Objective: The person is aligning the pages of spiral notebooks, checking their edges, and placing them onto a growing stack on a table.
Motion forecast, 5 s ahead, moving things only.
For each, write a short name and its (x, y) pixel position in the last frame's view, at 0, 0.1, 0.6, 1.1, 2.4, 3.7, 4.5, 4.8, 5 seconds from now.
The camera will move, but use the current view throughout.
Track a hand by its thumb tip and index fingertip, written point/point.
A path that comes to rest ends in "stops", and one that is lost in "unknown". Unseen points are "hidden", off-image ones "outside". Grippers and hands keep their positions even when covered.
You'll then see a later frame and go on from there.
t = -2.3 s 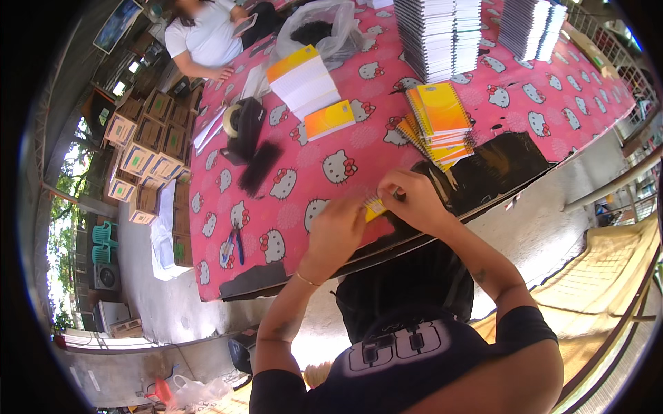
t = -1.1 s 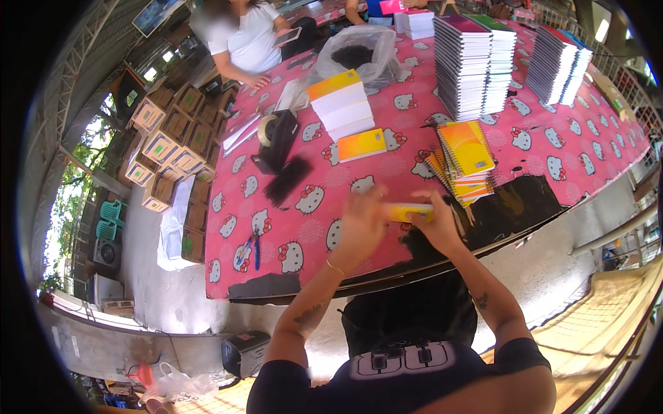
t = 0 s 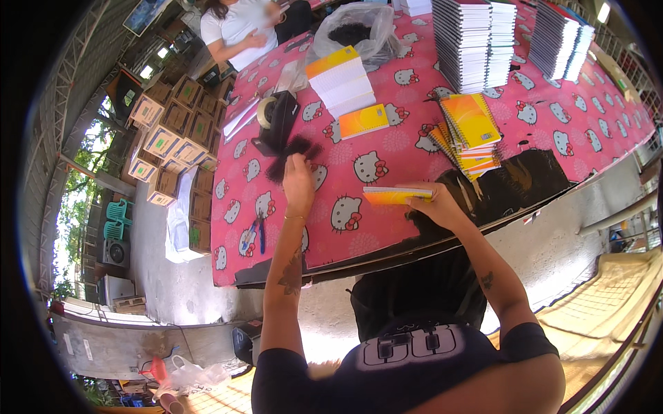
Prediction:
yellow spiral notebook: (398, 195) (400, 195) (400, 196) (398, 198) (407, 200) (418, 202) (400, 204) (394, 210) (393, 207)
black spiral binding coil: (305, 158) (310, 160) (350, 202) (311, 161) (379, 188) (389, 185) (383, 197) stops
left hand: (308, 161)/(305, 157) (319, 164)/(314, 158) (360, 200)/(356, 189) (322, 171)/(319, 162) (380, 197)/(373, 186) (413, 241)/(393, 205) (416, 249)/(397, 213) (418, 251)/(402, 214) (421, 247)/(404, 205)
right hand: (408, 201)/(398, 186) (409, 202)/(399, 188) (411, 199)/(402, 185) (411, 206)/(399, 188) (426, 192)/(419, 181) (424, 207)/(419, 191) (407, 211)/(398, 199) (406, 215)/(398, 200) (408, 218)/(399, 204)

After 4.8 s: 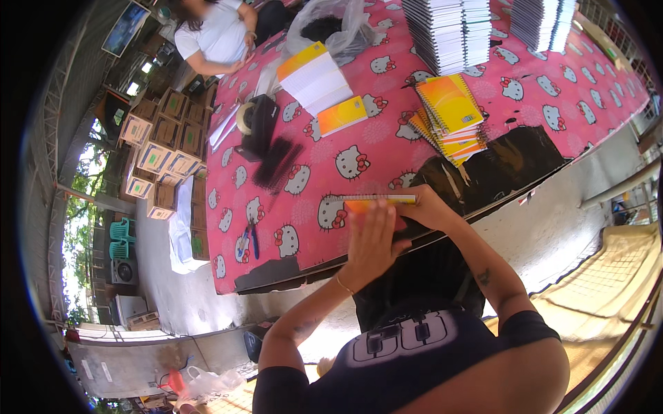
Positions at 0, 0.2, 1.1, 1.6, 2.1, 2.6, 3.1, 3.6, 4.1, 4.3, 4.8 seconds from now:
yellow spiral notebook: (380, 204) (380, 200) (389, 202) (385, 188) (451, 99) stops
yellow spiral notebook: (342, 115) (342, 115) (342, 115) (342, 115) (344, 110) (395, 187) stops
black spiral binding coil: (363, 198) (365, 193) (388, 195) (377, 175) hidden hidden hidden hidden hidden hidden hidden
black spiral binding coil: hidden hidden hidden hidden hidden hidden (291, 162) (292, 173) (343, 193) (344, 191) (348, 184)
left hand: (408, 243)/(388, 207) (411, 239)/(390, 198) (398, 205)/(396, 195) (377, 192)/(370, 183) (350, 124)/(351, 116) (384, 188)/(375, 165) (300, 175)/(294, 168) (301, 181)/(297, 177) (353, 191)/(351, 187) (352, 188)/(353, 192) (360, 191)/(360, 180)
right hand: (394, 207)/(384, 193) (396, 210)/(385, 196) (415, 200)/(409, 191) (400, 190)/(404, 166) (464, 96)/(472, 67) (405, 190)/(406, 168) (405, 196)/(399, 181) stops

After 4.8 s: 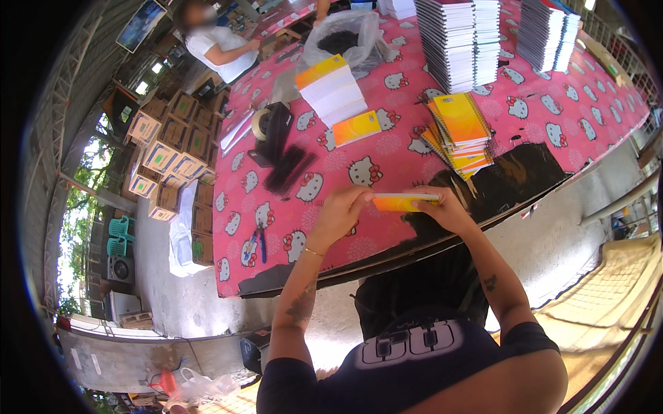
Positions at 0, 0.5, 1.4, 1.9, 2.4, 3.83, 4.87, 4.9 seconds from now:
yellow spiral notebook: (405, 202) (410, 202) (402, 209) (398, 210) (389, 206) (409, 192) (463, 118) (463, 118)
yellow spiral notebook: (356, 128) (356, 128) (356, 128) (356, 128) (356, 128) (354, 123) (394, 232) (392, 224)
black spiral binding coil: (359, 195) (379, 184) (381, 199) (383, 204) (380, 198) (406, 180) hidden hidden
left hand: (371, 201)/(371, 191) (402, 223)/(380, 190) (413, 239)/(393, 202) (401, 216)/(390, 179) (422, 240)/(406, 201) (382, 137)/(384, 131) (380, 246)/(376, 222) (377, 238)/(373, 216)
right hand: (414, 205)/(405, 194) (415, 204)/(409, 192) (405, 209)/(398, 198) (405, 214)/(398, 205) (403, 210)/(398, 199) (433, 185)/(421, 169) (413, 237)/(404, 220) (413, 229)/(404, 212)

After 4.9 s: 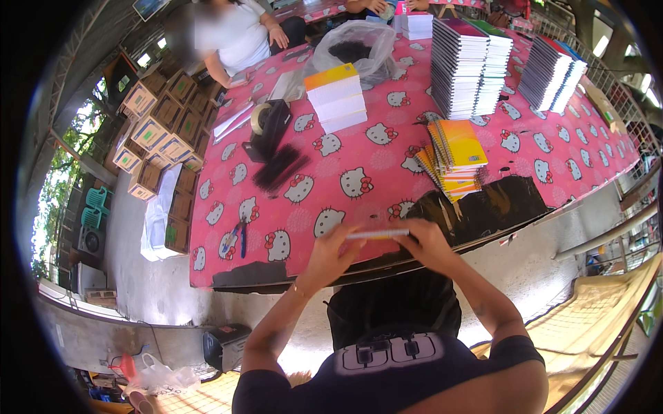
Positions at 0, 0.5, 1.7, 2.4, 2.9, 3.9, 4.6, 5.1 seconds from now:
yellow spiral notebook: (377, 235) (381, 222) (387, 217) (386, 219) (387, 219) (392, 222) (388, 223) (380, 221)
black spiral binding coil: hidden hidden (338, 216) (346, 211) (350, 208) (371, 205) (369, 216) (371, 215)
left hand: (361, 247)/(361, 225) (363, 228)/(364, 213) (348, 216)/(348, 208) (352, 215)/(353, 203) (359, 213)/(357, 196) (396, 234)/(382, 193) (399, 249)/(390, 209) (409, 247)/(397, 206)
right hand: (398, 242)/(392, 225) (386, 225)/(383, 213) (397, 222)/(392, 210) (396, 222)/(390, 212) (397, 222)/(389, 210) (399, 225)/(393, 213) (395, 234)/(390, 223) (394, 232)/(389, 221)

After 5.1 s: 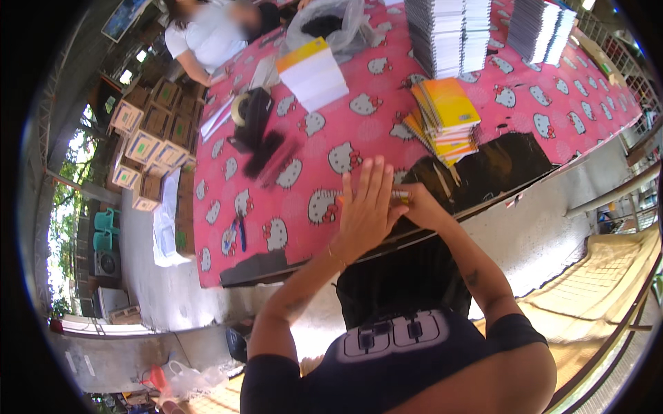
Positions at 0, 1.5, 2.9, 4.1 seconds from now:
yellow spiral notebook: (375, 198) (444, 105) hidden hidden
stack of yellow spiral-bound notebooks: (444, 122) (441, 126) (493, 169) (486, 166)
left hand: (407, 222)/(389, 181) (399, 96)/(396, 103) (461, 108)/(504, 127) (520, 212)/(531, 162)
right hand: (390, 208)/(384, 197) (457, 87)/(451, 92) (470, 197)/(537, 172) (468, 187)/(530, 179)

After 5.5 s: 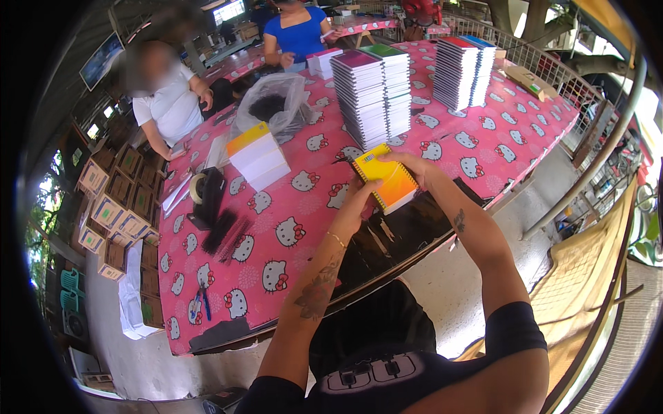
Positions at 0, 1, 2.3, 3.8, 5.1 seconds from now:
tall stack of unbound yellow notebooks: (258, 156) (258, 156) (279, 173) (277, 183) (277, 183)
unbound yellow notebook: hidden hidden (272, 154) (318, 249) (322, 259)
black spiral binding coil: hidden hidden hidden (229, 238) (275, 274)
left hand: (380, 179)/(373, 168) (371, 159)/(376, 160) (251, 191)/(265, 189) (236, 236)/(233, 233) (283, 271)/(279, 263)
right hand: (380, 158)/(373, 166) (385, 142)/(388, 152) (302, 193)/(309, 176) (327, 246)/(326, 233) (330, 259)/(322, 251)

